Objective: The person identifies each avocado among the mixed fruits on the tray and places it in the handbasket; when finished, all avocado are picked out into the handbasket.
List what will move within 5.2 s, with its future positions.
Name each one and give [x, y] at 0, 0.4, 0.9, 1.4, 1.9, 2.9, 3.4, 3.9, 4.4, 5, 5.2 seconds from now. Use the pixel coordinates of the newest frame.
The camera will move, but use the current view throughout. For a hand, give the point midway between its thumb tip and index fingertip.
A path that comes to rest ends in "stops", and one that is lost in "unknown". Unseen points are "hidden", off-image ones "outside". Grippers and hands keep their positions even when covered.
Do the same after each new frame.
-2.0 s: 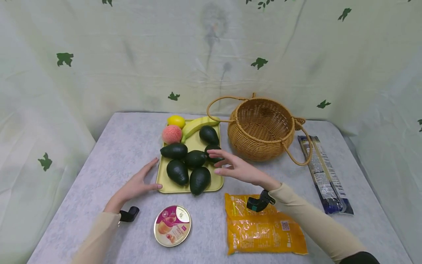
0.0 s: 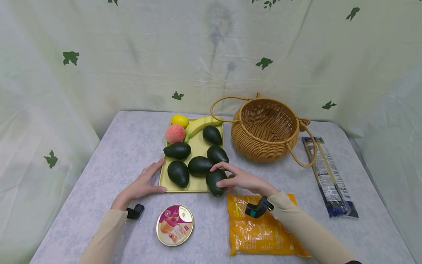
dark green avocado: [216, 182] [227, 171] [252, 131] [271, 115] [265, 117] [260, 130] stops
right hand: [208, 177] [221, 166] [248, 127] [265, 110] [258, 114] [252, 116] [251, 112] [230, 125] [212, 145] [206, 155] [206, 157]

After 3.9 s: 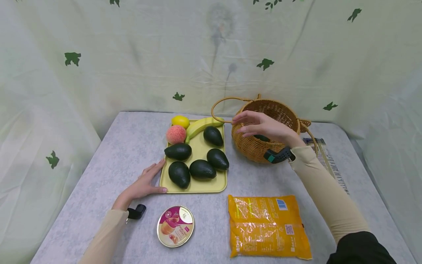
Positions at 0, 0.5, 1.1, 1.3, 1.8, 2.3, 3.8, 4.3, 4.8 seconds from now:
dark green avocado: [218, 159] [218, 159] [218, 159] [218, 159] [219, 157] [218, 145] [278, 118] [280, 121] [274, 131]
right hand: [231, 126] [213, 146] [207, 156] [207, 158] [208, 158] [210, 142] [271, 114] [269, 118] [263, 118]

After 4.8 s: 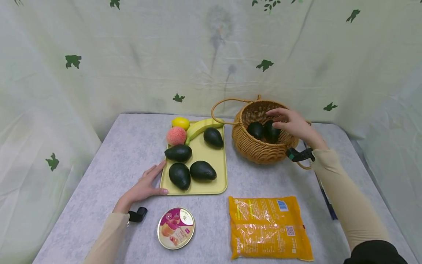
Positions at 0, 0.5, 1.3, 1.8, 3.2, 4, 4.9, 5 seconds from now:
dark green avocado: [203, 171] [203, 171] [203, 171] [203, 171] [211, 158] [255, 122] [278, 123] [277, 125]
right hand: [263, 119] [246, 124] [212, 148] [202, 159] [202, 156] [250, 117] [270, 117] [268, 120]

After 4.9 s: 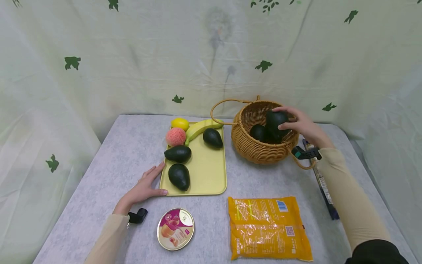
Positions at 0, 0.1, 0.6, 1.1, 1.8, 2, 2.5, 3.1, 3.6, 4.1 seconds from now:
dark green avocado: [277, 123] [276, 125] [271, 134] stops
dark green avocado: [179, 177] [179, 177] [179, 177] [179, 177] [179, 177] [179, 177] [179, 177] [179, 177] [185, 176] [207, 162]
right hand: [269, 118] [267, 121] [262, 132] [256, 120] [211, 147] [200, 155] [183, 167] [171, 174] [174, 174] [197, 157]

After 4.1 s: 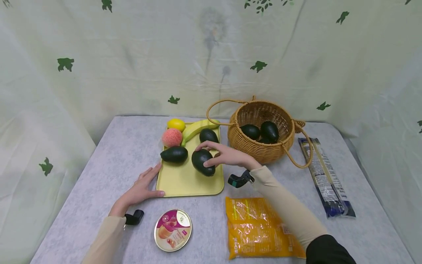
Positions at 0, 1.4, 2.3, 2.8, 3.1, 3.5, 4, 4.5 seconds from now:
dark green avocado: [203, 162] [280, 118] [272, 132] [269, 129] stops
right hand: [194, 157] [274, 112] [261, 124] [253, 118] [234, 120] [202, 131] [180, 145] [171, 152]

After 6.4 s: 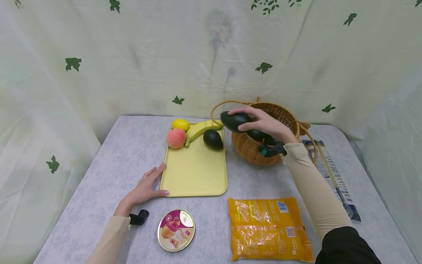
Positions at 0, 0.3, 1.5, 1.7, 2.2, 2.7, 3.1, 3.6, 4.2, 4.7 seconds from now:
dark green avocado: [236, 122] [261, 113] [255, 126] stops
dark green avocado: [213, 139] [213, 139] [213, 139] [213, 139] [213, 139] [213, 139] [213, 139] [212, 140] [212, 143] [208, 146]
right hand: [228, 121] [251, 111] [257, 114] [255, 113] [239, 111] [208, 123] [199, 134] [199, 138] [200, 142] [196, 141]

